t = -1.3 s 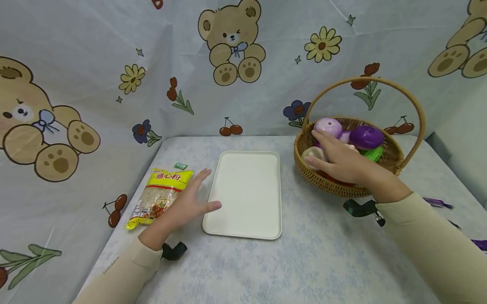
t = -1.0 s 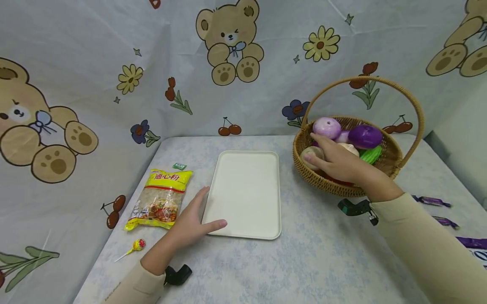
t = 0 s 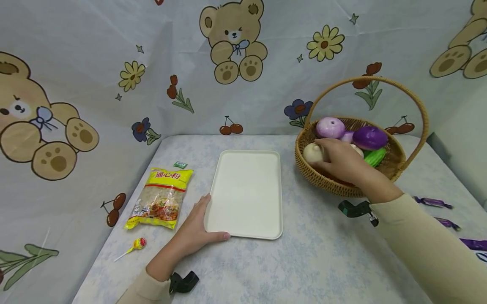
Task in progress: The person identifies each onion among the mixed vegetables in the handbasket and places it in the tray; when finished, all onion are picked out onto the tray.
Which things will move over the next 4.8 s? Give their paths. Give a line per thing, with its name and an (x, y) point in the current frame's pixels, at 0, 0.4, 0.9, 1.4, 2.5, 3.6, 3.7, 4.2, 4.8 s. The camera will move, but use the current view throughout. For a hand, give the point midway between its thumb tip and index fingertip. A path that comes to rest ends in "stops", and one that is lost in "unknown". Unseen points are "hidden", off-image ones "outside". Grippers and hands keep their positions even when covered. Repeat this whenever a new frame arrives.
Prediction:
white onion: (314, 154) (318, 145) (300, 155) (271, 207) (268, 215) stops
right hand: (317, 153) (322, 145) (302, 156) (273, 207) (292, 182) (365, 111) (366, 111) (363, 122) (364, 131)

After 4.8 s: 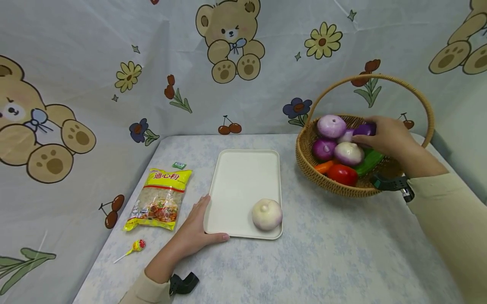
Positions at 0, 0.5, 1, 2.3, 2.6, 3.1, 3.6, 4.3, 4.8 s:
dark violet onion: (365, 133) (357, 129) (301, 150) (262, 186) stops
right hand: (363, 129) (350, 126) (296, 149) (263, 181) (263, 178) (277, 154) (320, 131) (343, 132) (342, 143)

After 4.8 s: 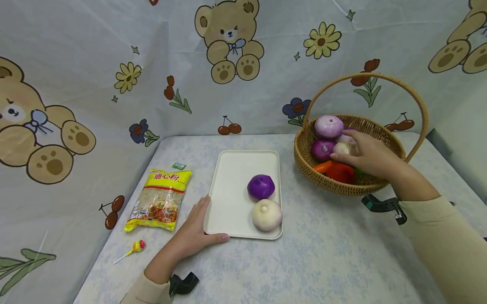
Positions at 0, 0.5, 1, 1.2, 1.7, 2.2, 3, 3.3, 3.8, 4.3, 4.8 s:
white and purple onion: (345, 152) (345, 151) (343, 149) (343, 146) (309, 139) (261, 158) (259, 165) stops
right hand: (341, 143) (343, 147) (345, 146) (344, 143) (311, 138) (261, 155) (263, 161) (262, 160) (266, 150) (305, 124) (325, 107)

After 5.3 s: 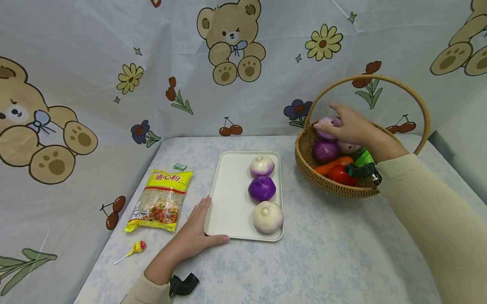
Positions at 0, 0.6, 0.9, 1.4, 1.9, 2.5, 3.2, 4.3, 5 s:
light purple onion: (327, 128) (327, 128) (327, 127) (321, 131) (267, 175) (230, 215) (231, 209) (238, 213) (238, 213)
right hand: (326, 113) (326, 125) (326, 125) (319, 130) (264, 177) (227, 218) (227, 215) (292, 142) (327, 118)

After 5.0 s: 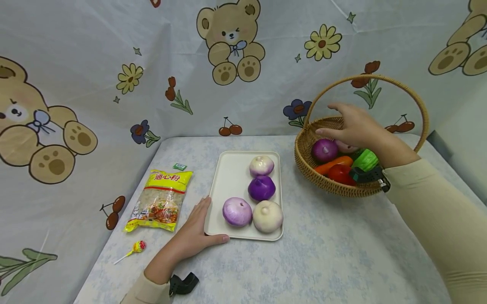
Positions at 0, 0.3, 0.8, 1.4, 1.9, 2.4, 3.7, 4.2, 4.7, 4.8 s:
magenta onion: (325, 151) (325, 151) (324, 151) (323, 151) (322, 153) (323, 153) (283, 147) (239, 176) (236, 188) (236, 188)
right hand: (326, 118) (327, 120) (321, 139) (327, 150) (324, 152) (324, 150) (287, 142) (240, 174) (237, 184) (237, 184)

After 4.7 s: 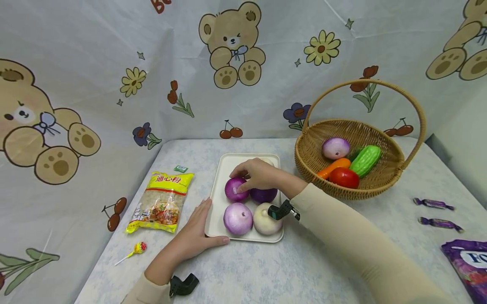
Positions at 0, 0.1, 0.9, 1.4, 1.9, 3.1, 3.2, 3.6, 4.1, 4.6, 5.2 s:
light purple onion: (336, 149) (336, 149) (336, 149) (336, 149) (336, 149) (336, 148) (336, 148) (336, 148) (335, 146) (332, 141) (296, 140)
right hand: (237, 185) (238, 185) (245, 175) (278, 150) (327, 126) (335, 137) (336, 139) (338, 144) (338, 141) (333, 138) (301, 136)

